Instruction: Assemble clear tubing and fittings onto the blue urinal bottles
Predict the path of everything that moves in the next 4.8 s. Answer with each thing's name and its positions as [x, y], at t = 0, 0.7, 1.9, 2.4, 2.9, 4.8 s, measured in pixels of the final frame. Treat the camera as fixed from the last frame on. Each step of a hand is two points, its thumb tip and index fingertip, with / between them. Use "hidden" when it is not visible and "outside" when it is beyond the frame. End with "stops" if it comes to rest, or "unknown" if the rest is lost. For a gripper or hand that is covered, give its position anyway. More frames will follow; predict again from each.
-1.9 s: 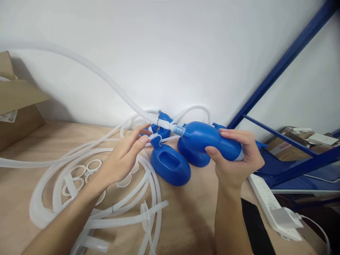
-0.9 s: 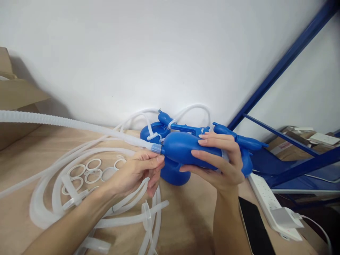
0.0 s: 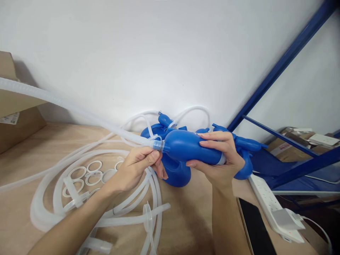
blue urinal bottle: [176, 172] [176, 172] [171, 167] [171, 172] [187, 146] [86, 139]
blue receiver cup with white rim: [192, 147] [189, 146] [173, 133] [176, 142] [204, 117] [77, 135]
clear corrugated tube with cap: [64, 103] [65, 104] [50, 124] [55, 120] [51, 85] [56, 47]
metal wire hose clamp: [161, 145] [155, 141] hidden hidden hidden [74, 114]
blue urinal bottle with receiver cup: [197, 144] [197, 144] [197, 144] [197, 144] hidden [190, 156]
left hand: [162, 152]/[160, 172] [156, 145]/[151, 161] [158, 143]/[156, 150] [166, 150]/[157, 159] [148, 142]/[152, 137] [65, 137]/[69, 132]
right hand: [183, 158]/[199, 144] [178, 156]/[195, 146] [180, 166]/[178, 158] [174, 166]/[179, 162] [199, 135]/[203, 140] [195, 144]/[204, 133]

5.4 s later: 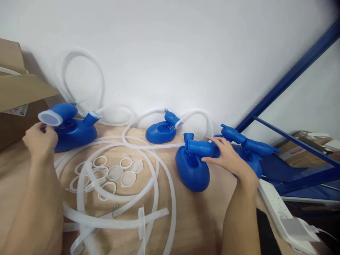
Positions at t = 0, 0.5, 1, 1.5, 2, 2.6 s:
blue urinal bottle: [74, 135] [66, 135] stops
blue urinal bottle with receiver cup: [193, 166] [183, 169] [176, 173] stops
white plastic ring: [126, 163] [126, 163] [126, 163] [126, 163] [138, 160] hidden
right hand: [201, 156]/[205, 140] [188, 160]/[187, 141] [180, 162]/[183, 145] stops

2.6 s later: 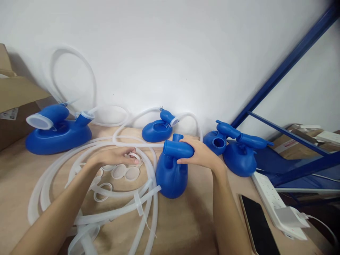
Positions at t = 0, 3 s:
blue urinal bottle with receiver cup: [172, 171] [185, 180]
right hand: [176, 162]/[177, 142] [189, 187]/[191, 150]

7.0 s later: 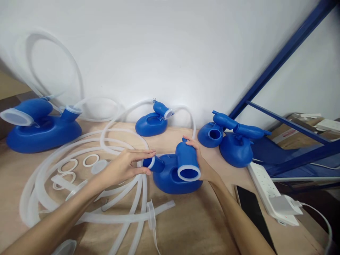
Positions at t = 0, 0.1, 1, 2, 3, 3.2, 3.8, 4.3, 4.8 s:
white plastic ring: [189, 173] [189, 173] [190, 174] [190, 174] [191, 175] [191, 175] [210, 165] [198, 165] [199, 167]
clear corrugated tube with strap cap: [114, 218] [114, 218] [114, 218] [114, 218] hidden hidden [90, 160] [90, 156] [89, 161]
left hand: [154, 172]/[158, 154] [152, 174]/[158, 155] [161, 171]/[171, 158] [145, 180]/[144, 177] unknown
right hand: [183, 178]/[186, 143] [183, 178]/[185, 143] [181, 175]/[184, 144] [182, 175]/[184, 144] [182, 174]/[186, 144] [183, 173]/[188, 146] [199, 169]/[200, 147] [187, 169]/[195, 146] [187, 164]/[197, 146]

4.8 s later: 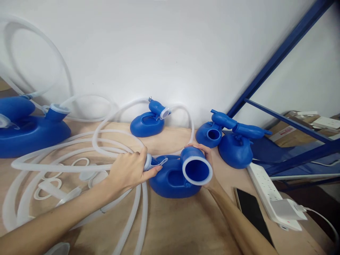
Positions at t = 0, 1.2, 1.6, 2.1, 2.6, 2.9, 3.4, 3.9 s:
white plastic ring: [197, 171] [196, 170] [197, 170] [194, 172] [185, 173] [186, 175] [188, 178] [188, 178]
clear corrugated tube with strap cap: [72, 169] [70, 149] [73, 149] [78, 137] [77, 135] [74, 136] [78, 133] [78, 138]
left hand: [160, 165]/[141, 156] [156, 157]/[162, 148] [163, 163]/[157, 162] [160, 161]/[156, 162] [159, 161]/[155, 164] [158, 162]/[157, 162] [157, 163]/[156, 164] [159, 160]/[157, 161]
right hand: [184, 168]/[195, 148] [185, 175]/[195, 150] [188, 178]/[194, 149] [184, 173]/[194, 149] [185, 168]/[190, 149] [181, 171]/[187, 147] [182, 176]/[188, 149] [180, 175]/[187, 149]

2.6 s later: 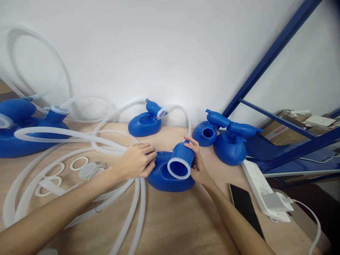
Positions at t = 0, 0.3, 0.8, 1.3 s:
right hand: [179, 164]/[183, 145] [176, 167]/[182, 145] [176, 171]/[182, 146] [175, 171]/[182, 146]

